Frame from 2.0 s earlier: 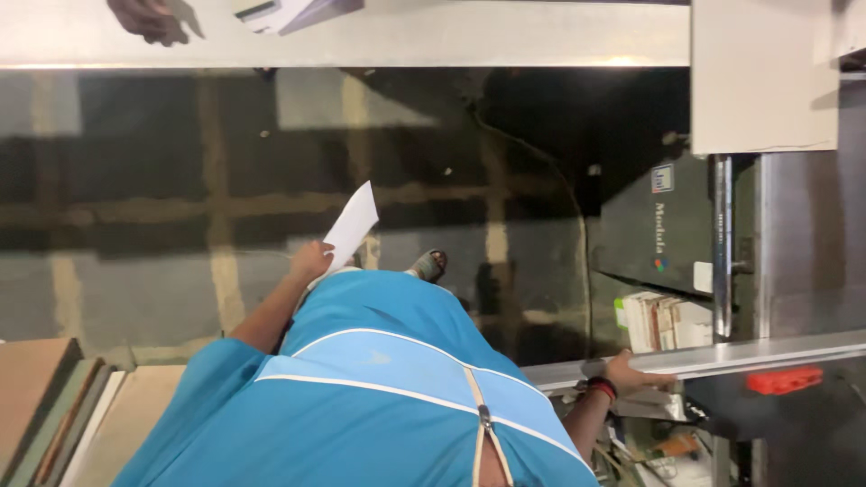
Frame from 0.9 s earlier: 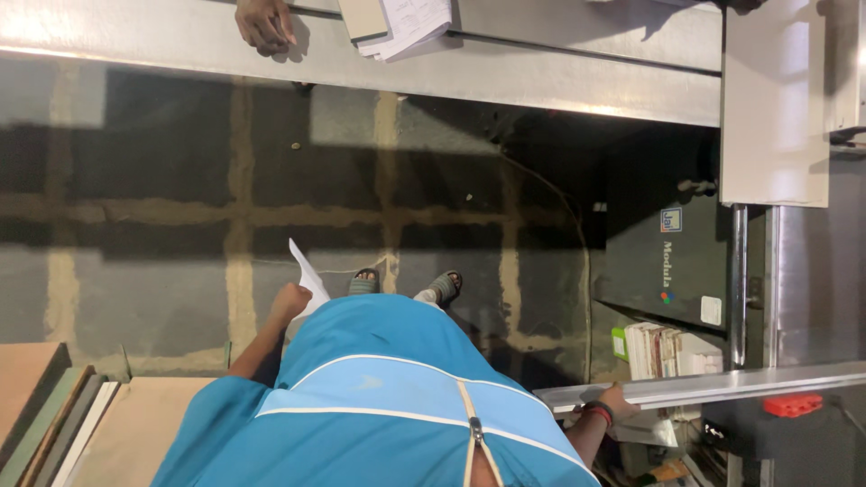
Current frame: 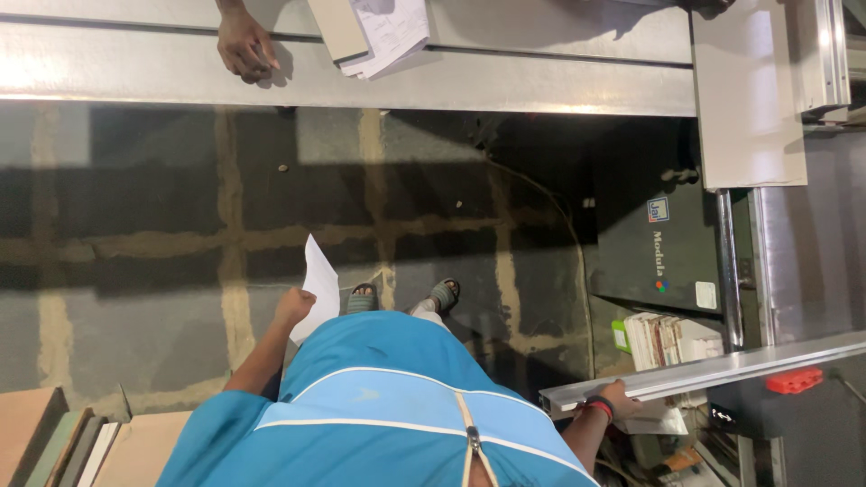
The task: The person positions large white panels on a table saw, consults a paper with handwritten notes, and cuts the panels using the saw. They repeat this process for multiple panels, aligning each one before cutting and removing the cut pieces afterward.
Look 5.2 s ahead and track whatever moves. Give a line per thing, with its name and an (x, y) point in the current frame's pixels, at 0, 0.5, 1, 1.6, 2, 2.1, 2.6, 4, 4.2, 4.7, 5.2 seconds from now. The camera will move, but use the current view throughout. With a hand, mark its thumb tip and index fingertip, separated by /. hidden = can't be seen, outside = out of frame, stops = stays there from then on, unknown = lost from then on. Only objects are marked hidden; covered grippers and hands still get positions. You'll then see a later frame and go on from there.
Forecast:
white sheet of paper: (318, 287) (317, 290) (320, 290) (321, 292) (326, 290) (328, 287) (332, 287) (338, 305) (339, 308) (380, 319) (477, 345)
left hand: (327, 287)/(325, 286) (325, 291)/(326, 289) (328, 292)/(330, 290) (329, 291)/(326, 290) (335, 292)/(331, 291) (337, 292)/(333, 291) (341, 289)/(334, 290) (353, 298)/(348, 299) (357, 299)/(352, 299) (397, 314)/(392, 312) (483, 355)/(477, 351)
right hand: (624, 375)/(638, 393) (625, 375)/(638, 392) (626, 376)/(638, 392) (624, 378)/(636, 394) (627, 377)/(639, 393) (626, 379)/(638, 394) (628, 377)/(639, 392) (623, 379)/(641, 392) (623, 378)/(640, 391) (620, 370)/(647, 392) (608, 385)/(625, 383)

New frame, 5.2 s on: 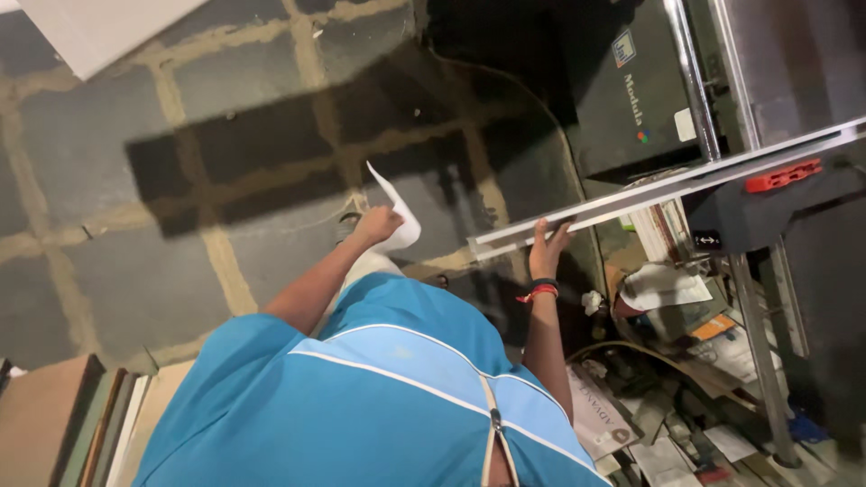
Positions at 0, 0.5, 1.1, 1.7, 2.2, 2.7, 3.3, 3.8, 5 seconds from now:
white sheet of paper: (399, 211) (466, 183) (515, 164) (572, 158) (653, 136) (638, 126) (633, 121) (629, 116) (612, 125)
aluminium rip fence with red block: (721, 170) (726, 167) (732, 134) (785, 132) (815, 135) (782, 136) (797, 111) (783, 95) (761, 110)
left hand: (406, 218)/(403, 218) (502, 207)/(488, 213) (556, 215)/(520, 223) (601, 192)/(581, 187) (654, 171)/(631, 167) (651, 170)/(629, 163) (648, 153)/(622, 150) (642, 137)/(620, 136) (632, 146)/(614, 153)
right hand: (541, 218)/(571, 218) (542, 249)/(568, 227) (733, 210)/(690, 222) (748, 255)/(706, 240) (745, 260)/(731, 263) (783, 215)/(788, 215) (767, 206)/(772, 208) (762, 196)/(763, 197) (757, 215)/(755, 226)

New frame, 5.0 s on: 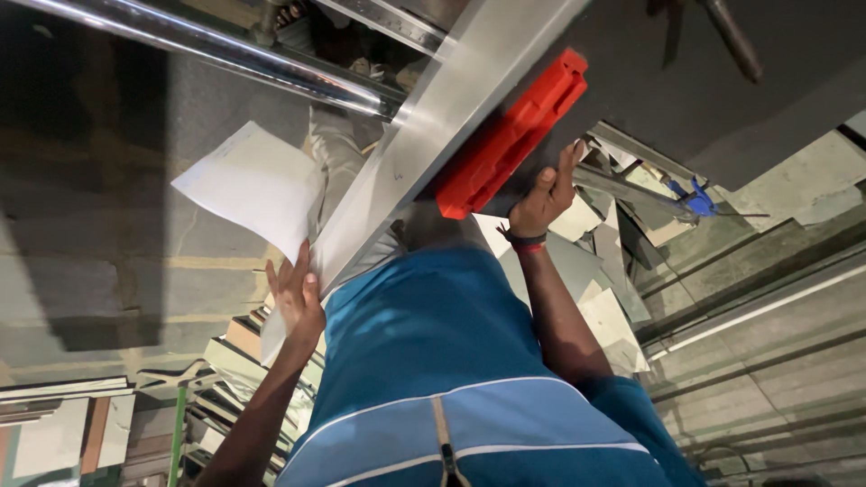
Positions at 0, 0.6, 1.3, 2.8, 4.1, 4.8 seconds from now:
white sheet of paper: (257, 185) (265, 203) (268, 197) (298, 152) (263, 179) (291, 165)
aluminium rip fence with red block: (419, 142) (428, 137) (431, 134) (429, 137) (437, 133) (438, 99)
left hand: (310, 273)/(305, 241) (313, 279)/(309, 248) (316, 284)/(312, 253) (335, 235)/(328, 215) (340, 263)/(331, 234) (337, 251)/(329, 223)
right hand: (549, 169)/(566, 143) (552, 165)/(566, 136) (556, 163)/(566, 131) (555, 159)/(566, 134) (313, 190)/(297, 118) (584, 173)/(574, 161)

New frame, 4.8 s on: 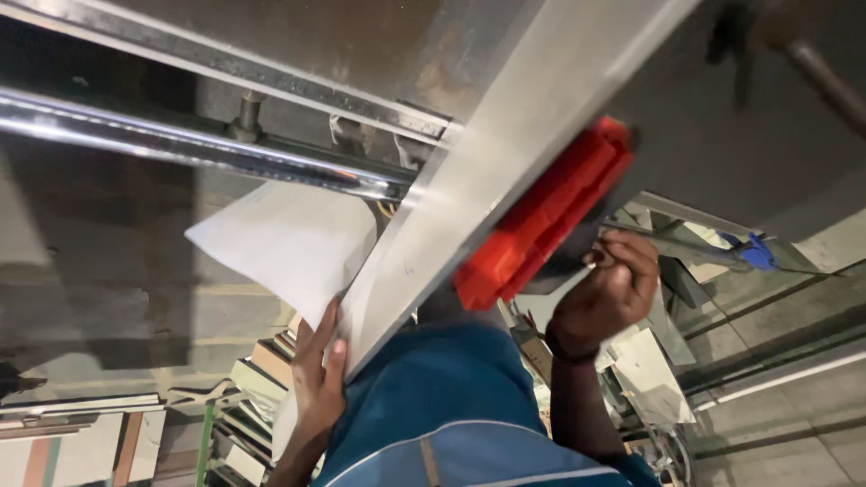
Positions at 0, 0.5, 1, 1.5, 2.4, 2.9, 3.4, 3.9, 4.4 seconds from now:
white sheet of paper: (291, 243) (293, 247) (296, 213) (305, 218) (400, 266) (407, 274) (404, 286) (231, 410) outside
aluminium rip fence with red block: (440, 221) (433, 231) (429, 216) (427, 214) (421, 184) (423, 176) (423, 169) (398, 254) (398, 254)
left hand: (338, 340)/(332, 302) (292, 293)/(297, 275) (312, 269)/(320, 248) (322, 275)/(328, 255) (318, 300)/(327, 307) (320, 300)/(340, 303) (326, 290)/(341, 287) (258, 425)/(254, 403) outside
right hand: (625, 271)/(612, 252) (657, 281)/(632, 268) (625, 281)/(599, 274) (623, 264)/(599, 256) (497, 214)/(481, 198) (502, 204)/(482, 186) (489, 193)/(471, 187) (486, 272)/(487, 260) (435, 310)/(412, 283)

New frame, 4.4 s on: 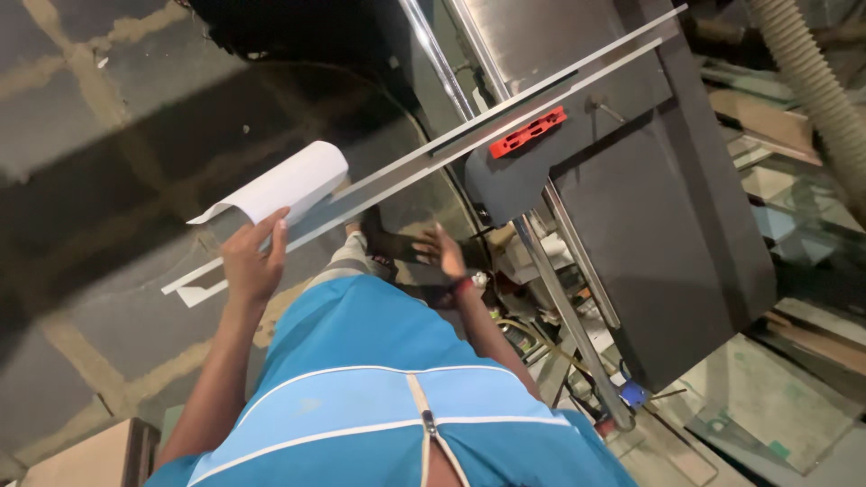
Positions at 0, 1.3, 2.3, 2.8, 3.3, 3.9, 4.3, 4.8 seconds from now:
white sheet of paper: (281, 185) (12, 294) (35, 322) (53, 223) (118, 121) (238, 101) (269, 67) (304, 43)
large white panel: hidden hidden (232, 36) (232, 36) (232, 36) outside outside outside
left hand: (280, 222)/(283, 208) outside (53, 316)/(53, 318) (61, 217)/(67, 212) (120, 125)/(131, 126) (242, 65)/(255, 89) (274, 41)/(271, 67) (316, 18)/(313, 37)
right hand: (437, 221)/(418, 226) (308, 236)/(319, 230) (263, 234)/(315, 228) (260, 239)/(306, 233) (266, 242)/(303, 235) (229, 75)/(286, 57) (279, 38)/(323, 12) (321, 13)/outside

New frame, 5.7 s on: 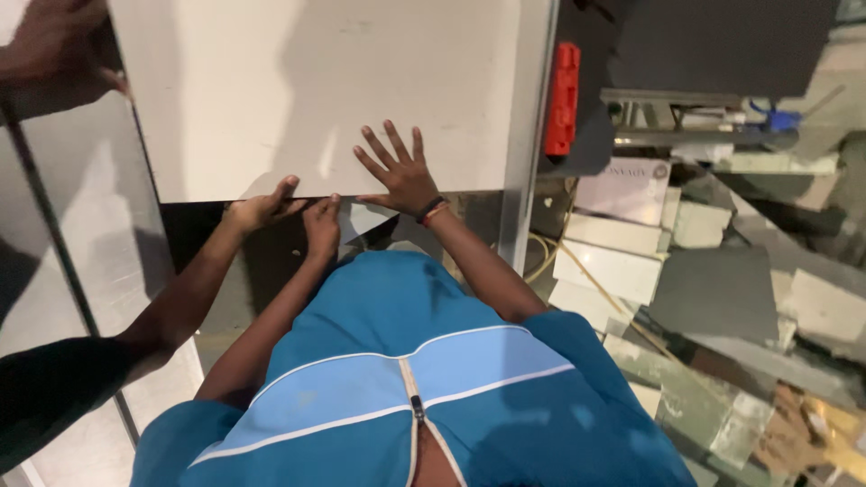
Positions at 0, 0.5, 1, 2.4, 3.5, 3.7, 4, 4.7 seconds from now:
white sheet of paper: (360, 221) (362, 222) (365, 208) (336, 330) (331, 327) (335, 331) (335, 328) (326, 332)
large white panel: (318, 84) (316, 82) (318, 93) (360, 160) (347, 169) (343, 166) (343, 162) (360, 153)
left hand: (336, 197)/(341, 204) (335, 194)/(340, 197) (336, 187)/(339, 193) (331, 337)/(327, 328) (339, 338)/(334, 329) (336, 334)/(330, 325) (336, 332)/(330, 323) (331, 336)/(325, 325)
right hand: (352, 201)/(350, 143) (353, 199)/(352, 143) (355, 194)/(352, 142) (387, 212)/(359, 186) (358, 208)/(361, 161) (359, 202)/(362, 155) (358, 200)/(361, 151) (359, 235)/(361, 192)

